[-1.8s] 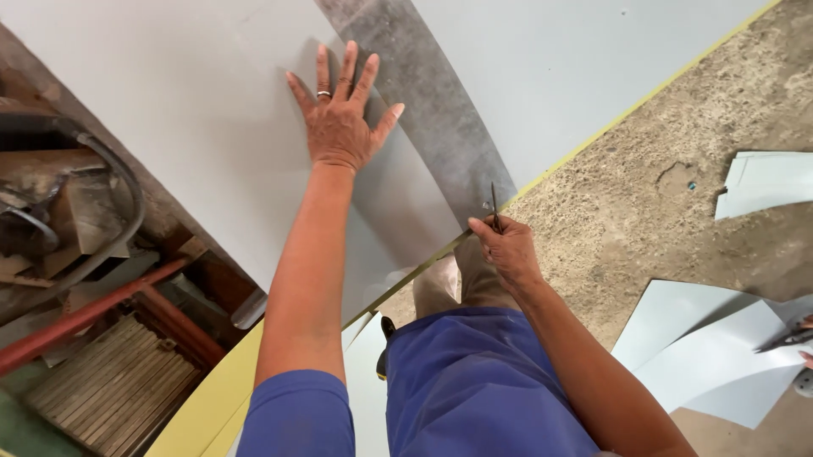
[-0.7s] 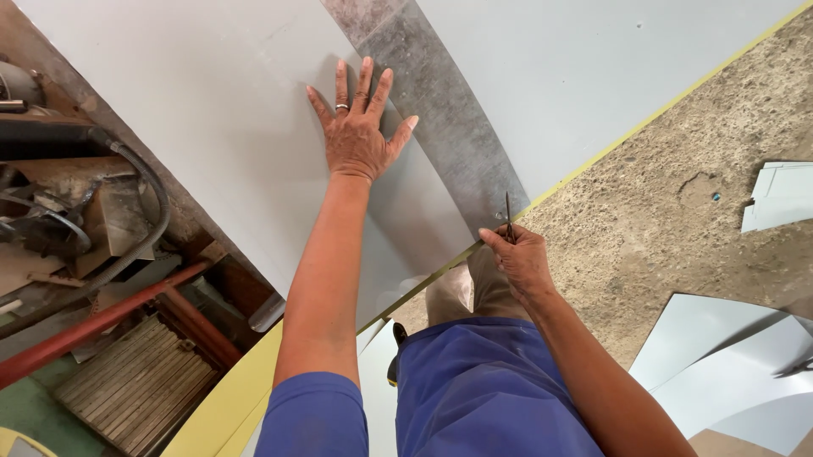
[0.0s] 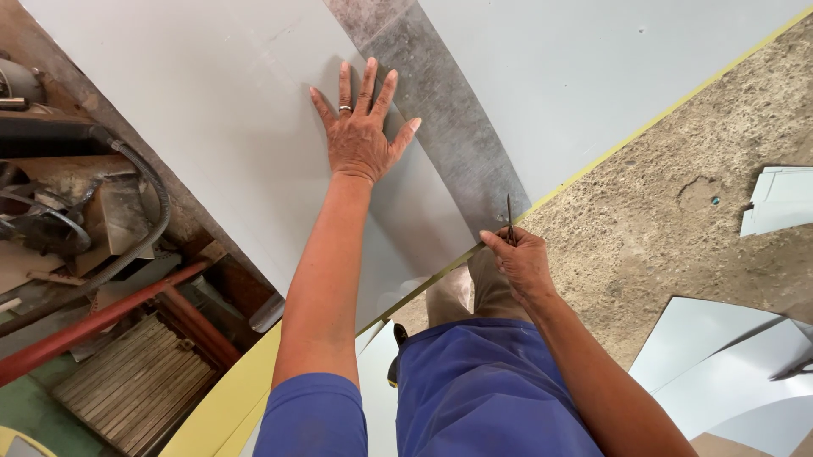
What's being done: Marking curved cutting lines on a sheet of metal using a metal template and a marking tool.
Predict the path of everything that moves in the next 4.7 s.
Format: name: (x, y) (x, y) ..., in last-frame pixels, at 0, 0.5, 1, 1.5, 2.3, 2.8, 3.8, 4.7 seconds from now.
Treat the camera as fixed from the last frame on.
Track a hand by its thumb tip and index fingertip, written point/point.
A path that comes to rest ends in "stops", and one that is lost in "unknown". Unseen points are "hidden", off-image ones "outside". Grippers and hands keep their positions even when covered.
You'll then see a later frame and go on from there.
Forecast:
curved metal template strip: (424, 91) (430, 90) (402, 43) outside outside (392, 25) (410, 57) outside
thin dark metal scriber: (511, 223) (508, 222) (517, 232) outside outside (521, 152) (536, 209) outside
left hand: (418, 121)/(392, 72) (428, 127)/(391, 64) (424, 132)/(386, 19) (425, 142)/(386, 39) (436, 140)/(403, 47) (428, 143)/(394, 34) (430, 147)/(392, 35) (427, 146)/(391, 42)
right hand: (485, 235)/(492, 242) (482, 234)/(489, 243) (504, 246)/(506, 251) outside outside (526, 167)/(520, 175) (518, 227)/(518, 236) outside

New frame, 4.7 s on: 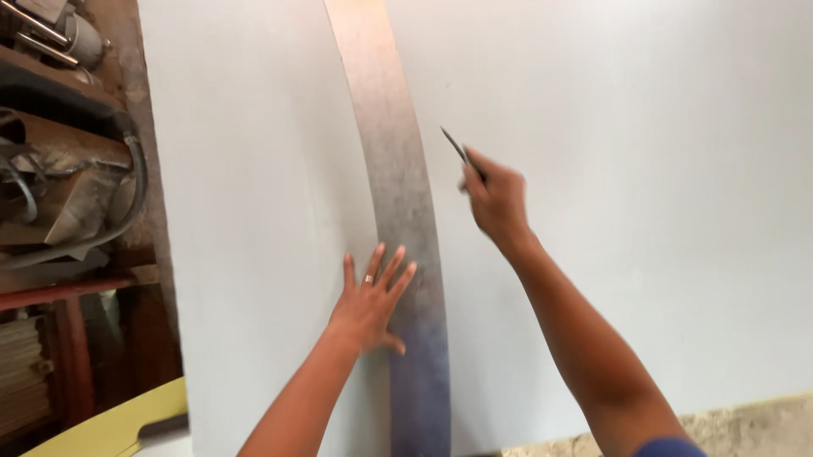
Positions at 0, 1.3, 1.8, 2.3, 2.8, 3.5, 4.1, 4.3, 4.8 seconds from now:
curved metal template strip: (400, 197) (403, 197) (419, 267) (420, 283) (419, 304) (419, 311) (469, 308) (488, 301) (486, 321)
thin dark metal scriber: (461, 151) (409, 71) (459, 342) (460, 392) (466, 399) (455, 455) (508, 456) (506, 454) (496, 445)
left hand: (397, 357)/(412, 265) (401, 355)/(412, 269) (400, 359)/(416, 264) (409, 329)/(429, 313) (416, 427)/(425, 332) (417, 425)/(424, 332) (470, 416)/(474, 322) (488, 390)/(488, 310) (466, 337)/(460, 271)
right hand: (467, 164)/(464, 147) (436, 82)/(433, 89) (472, 370)/(469, 350) (468, 419)/(466, 401) (469, 417)/(467, 399) outside outside (489, 455)/outside (476, 440)/(468, 450)

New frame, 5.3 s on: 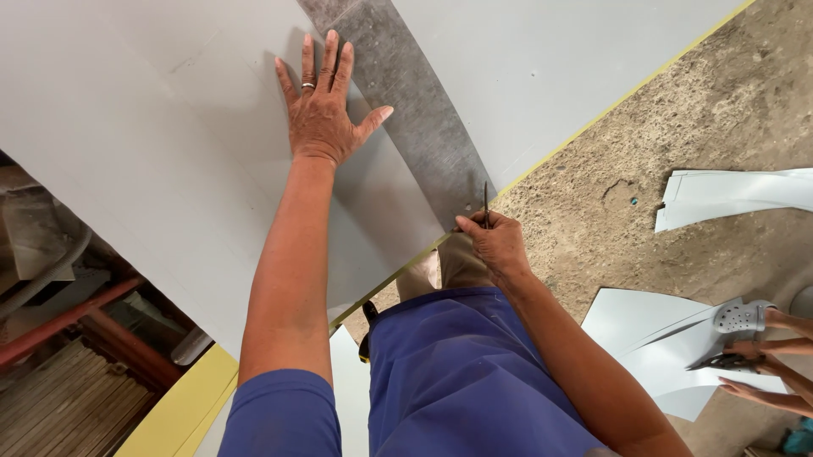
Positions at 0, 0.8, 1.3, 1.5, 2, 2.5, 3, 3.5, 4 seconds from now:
curved metal template strip: (404, 89) (376, 48) (375, 41) (375, 42) outside outside outside outside outside
thin dark metal scriber: (486, 208) (487, 208) (488, 207) (488, 208) (492, 223) outside outside outside outside
left hand: (392, 113)/(347, 45) (392, 116)/(345, 50) (395, 115)/(347, 50) (394, 116)/(346, 50) (397, 128)/(344, 37) (398, 129)/(340, 29) (408, 131)/(356, 52) (409, 133)/(356, 53) (400, 127)/(347, 35)
right hand: (460, 219)/(463, 225) (462, 220)/(465, 225) (462, 218)/(466, 223) (463, 218)/(467, 223) (486, 236)/(490, 235) outside outside outside outside

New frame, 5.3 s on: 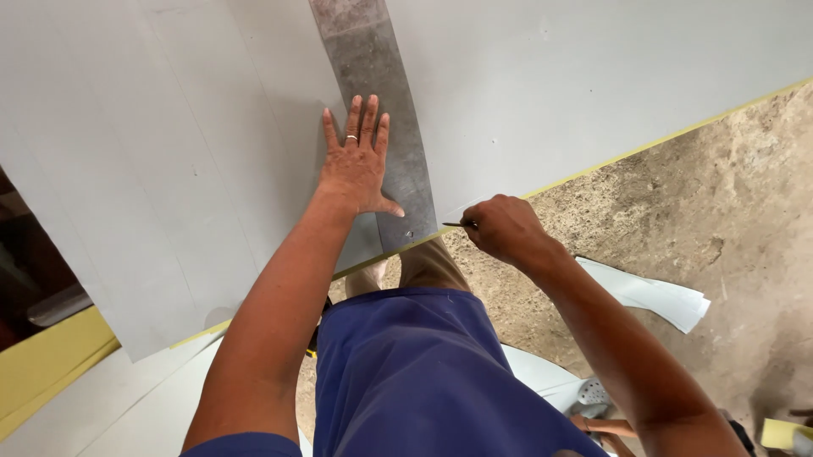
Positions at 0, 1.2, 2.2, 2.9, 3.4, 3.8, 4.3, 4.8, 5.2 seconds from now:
curved metal template strip: (381, 95) (368, 70) (462, 92) (449, 92) (445, 83) (441, 75) (438, 62) (436, 66) (443, 87)
thin dark metal scriber: (461, 225) (431, 88) (493, 228) (483, 223) stops
left hand: (399, 220)/(383, 114) (397, 219)/(383, 120) (449, 134)/(428, 56) (434, 118)/(409, 50) stops
right hand: (468, 227)/(473, 233) (442, 82)/(445, 84) (471, 229)/(468, 245) (458, 225)/(455, 233) (460, 223)/(459, 230) stops

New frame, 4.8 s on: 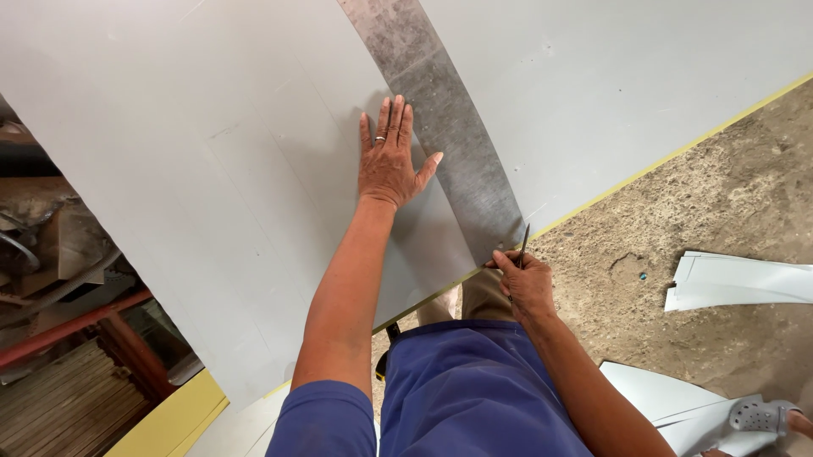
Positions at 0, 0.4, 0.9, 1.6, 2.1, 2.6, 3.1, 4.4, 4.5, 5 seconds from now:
curved metal template strip: (438, 108) (450, 125) (448, 123) outside outside outside outside (448, 115) stops
thin dark metal scriber: (523, 246) (525, 245) (523, 246) outside outside outside hidden (555, 230) (554, 232) (544, 230)
left hand: (439, 155)/(405, 105) (441, 153)/(406, 103) (443, 154)/(404, 102) (449, 163)/(401, 68) (454, 167)/(410, 86) (457, 166)/(413, 89) (453, 162)/(410, 78) (473, 181)/(453, 127) (491, 217)/(451, 134) (487, 228)/(450, 135)
right hand: (498, 254)/(498, 257) (498, 250)/(499, 254) (499, 254)/(497, 260) outside outside outside outside (565, 234)/(558, 233) (564, 236)/(561, 237) (551, 236)/(558, 236)

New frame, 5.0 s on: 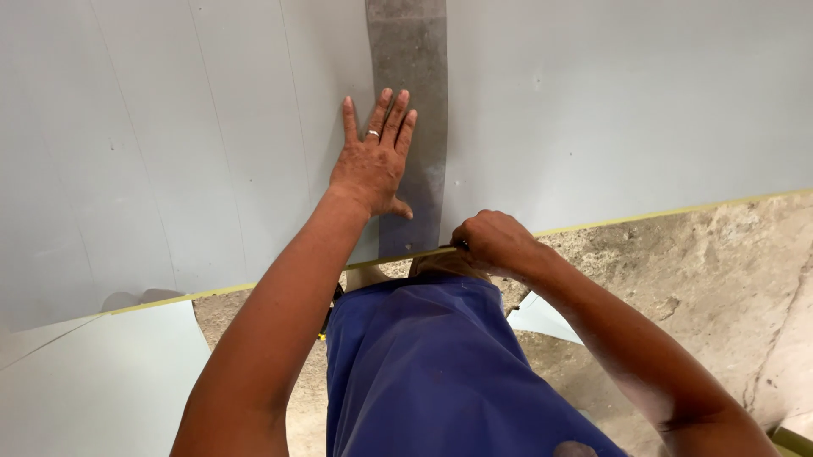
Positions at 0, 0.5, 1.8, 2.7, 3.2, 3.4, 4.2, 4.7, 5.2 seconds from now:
curved metal template strip: (410, 89) (408, 72) (493, 109) (484, 92) (485, 79) (485, 78) (485, 100) (483, 76) (485, 62)
thin dark metal scriber: (455, 244) (466, 109) (487, 247) (485, 242) stops
left hand: (406, 222)/(411, 111) (405, 224)/(410, 116) (470, 126)/(466, 48) (468, 102)/(457, 42) (463, 100)/(451, 46) stops
right hand: (458, 252)/(464, 253) (476, 110)/(472, 115) (467, 247)/(458, 262) (459, 243)/(454, 250) stops

